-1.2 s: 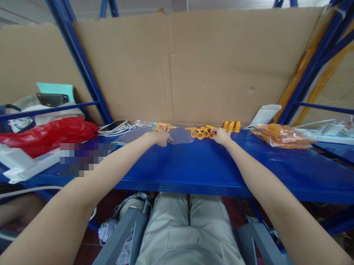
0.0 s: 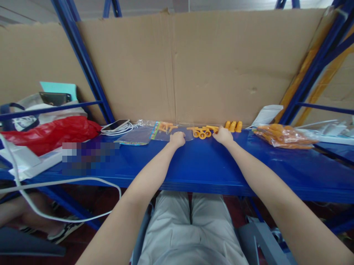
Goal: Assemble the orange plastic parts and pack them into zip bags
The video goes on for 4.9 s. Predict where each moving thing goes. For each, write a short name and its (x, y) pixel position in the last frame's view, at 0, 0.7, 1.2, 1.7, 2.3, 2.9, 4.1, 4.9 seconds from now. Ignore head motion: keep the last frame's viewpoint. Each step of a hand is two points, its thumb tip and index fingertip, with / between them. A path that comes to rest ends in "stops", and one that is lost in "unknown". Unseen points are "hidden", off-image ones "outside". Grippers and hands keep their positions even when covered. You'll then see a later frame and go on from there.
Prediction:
clear zip bag with colorful header: (171, 133) (172, 134) (170, 135) (168, 138) (170, 136) (173, 135) (189, 134) (191, 138)
orange plastic part: (212, 130) (202, 129) (204, 130) (203, 130) (202, 130) (199, 135) (193, 138) (189, 140)
left hand: (182, 139)/(185, 137) (188, 141)/(197, 139) (187, 140)/(189, 142) (196, 139)/(189, 138) (193, 137)/(190, 141) (194, 138)/(194, 142) (179, 129)/(183, 130) unknown
right hand: (214, 133)/(217, 131) (206, 128)/(204, 124) (209, 129)/(205, 126) (207, 130)/(203, 126) (207, 128)/(203, 125) (196, 137)/(195, 135) (202, 138)/(196, 135) (193, 140)/(189, 137)

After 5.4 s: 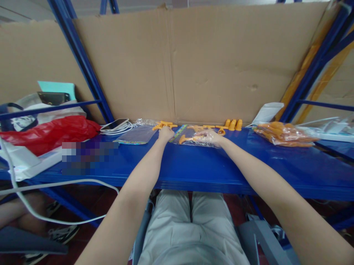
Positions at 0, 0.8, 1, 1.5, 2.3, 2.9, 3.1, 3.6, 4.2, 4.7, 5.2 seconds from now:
left hand: (171, 132)/(174, 133) (173, 134)/(175, 131) (174, 134)/(176, 131) (174, 135)/(176, 132) (172, 132)/(174, 129) (187, 132)/(187, 129) (187, 131)/(187, 127) (188, 132)/(188, 128) (186, 133)/(186, 129) (185, 134)/(183, 129) (184, 134)/(181, 128)
right hand: (196, 140)/(193, 137) (199, 138)/(199, 138) (200, 137)/(199, 135) (198, 139)/(200, 137) (196, 140)/(195, 139) (194, 140)/(193, 139) (194, 141)/(192, 141) (194, 142)/(192, 141) (219, 131)/(218, 129) (220, 132)/(225, 126) (229, 117)/(227, 116)

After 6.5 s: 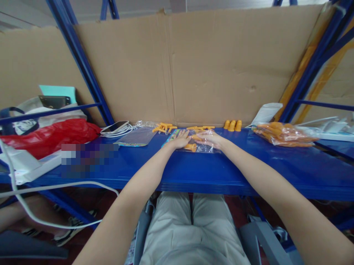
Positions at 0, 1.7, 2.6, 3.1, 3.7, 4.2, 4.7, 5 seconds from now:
orange plastic part: (198, 138) (188, 139) (187, 138) stops
orange plastic part: (207, 129) (207, 129) (207, 129) (209, 131) (214, 134) (219, 136) (210, 140) (201, 138)
left hand: (191, 136)/(188, 131) (177, 133)/(181, 131) (183, 136)/(184, 133) stops
right hand: (195, 135)/(196, 134) (189, 139)/(189, 137) (217, 129)/(213, 126) (210, 136)/(205, 135) (218, 136)/(215, 133) (213, 137)/(214, 135) (203, 144)/(208, 144) (204, 140)/(201, 138)

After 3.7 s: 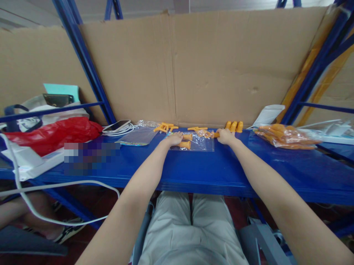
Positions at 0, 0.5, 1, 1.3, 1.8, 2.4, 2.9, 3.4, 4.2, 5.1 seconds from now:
orange plastic part: (215, 135) (221, 137) (212, 141) (203, 138) (199, 134) (198, 133) (200, 133) (200, 135) hidden (195, 138)
right hand: (220, 137)/(216, 134) (215, 137)/(216, 136) (204, 145)/(209, 145) (206, 140)/(203, 138) (200, 135)/(203, 137) (202, 134)/(206, 137) (207, 134)/(208, 135) (206, 136)/(208, 137) unknown

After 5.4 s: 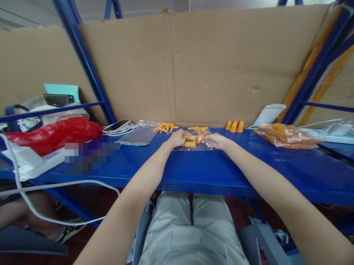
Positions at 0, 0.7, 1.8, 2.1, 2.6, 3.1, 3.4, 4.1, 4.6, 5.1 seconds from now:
left hand: (185, 136)/(184, 134) (189, 137)/(188, 133) (190, 137)/(190, 139) (191, 138)/(190, 139) (190, 138)/(189, 139) (189, 138)/(189, 139) (189, 136)/(188, 139) (188, 135)/(189, 138) (189, 137)/(189, 138) (189, 133)/(191, 135)
right hand: (201, 139)/(201, 138) (202, 137)/(199, 138) (199, 137)/(197, 137) (197, 138)/(200, 139) (196, 140)/(192, 138) (195, 139)/(196, 142) (193, 141)/(197, 145) (195, 143)/(195, 143) stops

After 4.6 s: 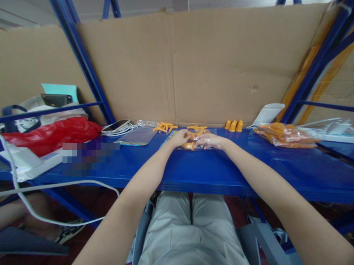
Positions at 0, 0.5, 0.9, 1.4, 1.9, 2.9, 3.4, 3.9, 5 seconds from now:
orange plastic part: (198, 129) (198, 129) (198, 129) (198, 129) (198, 129) (198, 129) (204, 130) (209, 132) (227, 135)
right hand: (195, 145)/(194, 143) (196, 143)/(193, 141) (194, 144)/(192, 142) (195, 143)/(191, 141) (195, 143)/(191, 141) (207, 126)/(204, 125) unknown

